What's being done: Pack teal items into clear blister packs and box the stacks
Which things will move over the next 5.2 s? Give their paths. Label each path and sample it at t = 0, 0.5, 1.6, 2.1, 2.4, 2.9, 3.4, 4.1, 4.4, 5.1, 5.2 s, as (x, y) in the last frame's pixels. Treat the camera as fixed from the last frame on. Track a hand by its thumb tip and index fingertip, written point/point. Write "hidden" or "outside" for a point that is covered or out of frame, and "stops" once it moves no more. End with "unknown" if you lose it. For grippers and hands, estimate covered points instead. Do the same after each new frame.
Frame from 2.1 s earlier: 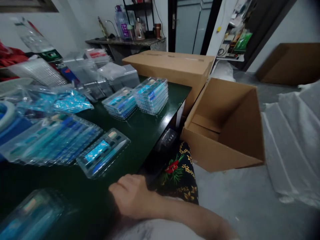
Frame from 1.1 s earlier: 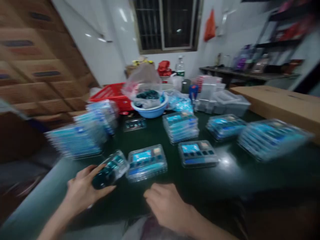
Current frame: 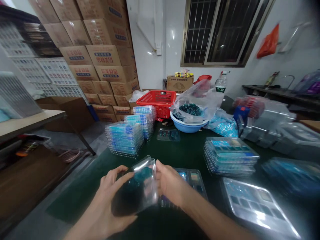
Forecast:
clear blister lid with teal pieces: (134, 189) (147, 173) (156, 142) (158, 183) (182, 200) stops
clear blister lid with teal pieces: hidden hidden (157, 158) (163, 150) stops
filled blister pack: (187, 185) (187, 185) (187, 185) (187, 185) (187, 185) (187, 185) (186, 183) (192, 176) (187, 164) (267, 209) (270, 214)
left hand: (130, 209)/(134, 176) (135, 200)/(139, 168) (127, 152)/(125, 154) (134, 172)/(132, 174) unknown
right hand: (158, 160)/(149, 169) (158, 159)/(153, 163) (168, 147)/(165, 146) (177, 159)/(173, 150) (213, 194)/(203, 187) (276, 206)/(269, 193) (233, 223)/(224, 216) (222, 183)/(212, 180) (223, 174)/(216, 174) outside outside

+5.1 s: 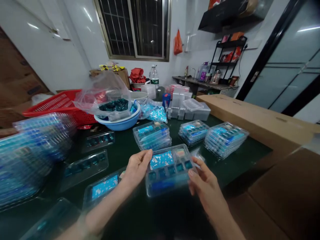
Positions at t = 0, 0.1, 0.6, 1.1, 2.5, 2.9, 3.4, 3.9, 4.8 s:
filled blister pack: (169, 169) (171, 171) (174, 159) (172, 162) stops
blister tray with blue pen: (102, 190) (102, 190) (102, 190) (102, 190) (106, 193) (107, 192) (109, 193) (105, 200) (95, 209)
left hand: (153, 152)/(152, 163) (153, 153)/(150, 167) (133, 156)/(137, 158) (93, 171)/(98, 173) (119, 190)/(120, 187) (120, 187)/(120, 186) (121, 190)/(120, 179) (117, 213)/(120, 172) outside
right hand: (192, 169)/(193, 158) (193, 172)/(192, 160) (195, 162)/(194, 154) (188, 160)/(190, 156) (130, 170)/(131, 173) (128, 171)/(130, 172) (127, 176)/(127, 176) (142, 179)/(138, 175) outside

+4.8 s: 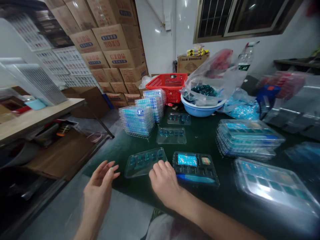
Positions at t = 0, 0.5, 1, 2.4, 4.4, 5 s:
clear blister lid with teal pieces: (146, 162) (142, 163) (170, 154) (199, 164) hidden hidden
blister tray with blue pen: (195, 169) (195, 169) (195, 169) (203, 168) hidden hidden
left hand: (115, 170)/(111, 161) (130, 168)/(136, 146) (157, 153)/(167, 150) (199, 183)/(204, 153) unknown
right hand: (157, 173)/(154, 179) (147, 194)/(149, 198) (208, 170)/(202, 155) (232, 169)/(231, 155) (151, 116)/(150, 119) (142, 104)/(146, 102)

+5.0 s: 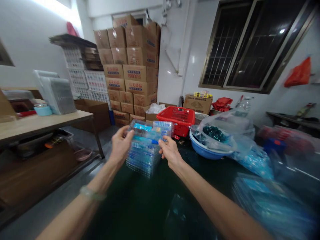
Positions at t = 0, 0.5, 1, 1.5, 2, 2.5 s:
clear blister lid with teal pieces: (184, 217) (192, 222) (214, 236) (157, 219) (150, 216) (154, 214)
blister tray with blue pen: (146, 133) (134, 201) (151, 221) (155, 230) (150, 222) (152, 219)
left hand: (134, 131)/(130, 128) (123, 200)/(118, 191) (141, 218)/(139, 201) (147, 223)/(146, 200) (139, 209)/(131, 199) outside/(168, 196)
right hand: (159, 139)/(161, 135) outside outside outside (165, 190)/(165, 194) (170, 194)/(169, 188)

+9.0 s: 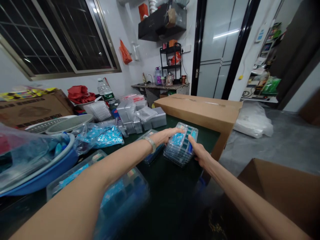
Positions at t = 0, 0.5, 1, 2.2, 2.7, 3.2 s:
stack of filled blister packs: (181, 144) (185, 150) (181, 152) (184, 151) (308, 194) outside
right hand: (189, 135)/(185, 143) (196, 137)/(187, 146) (193, 141)/(184, 149) unknown

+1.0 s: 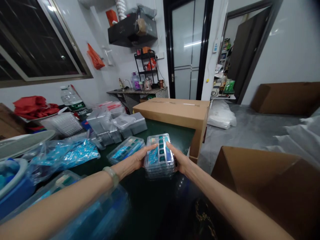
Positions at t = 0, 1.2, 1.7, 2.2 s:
stack of filled blister packs: (159, 156) (161, 154) (248, 167) (288, 202)
left hand: (158, 145)/(161, 150) (160, 161)/(161, 149) unknown

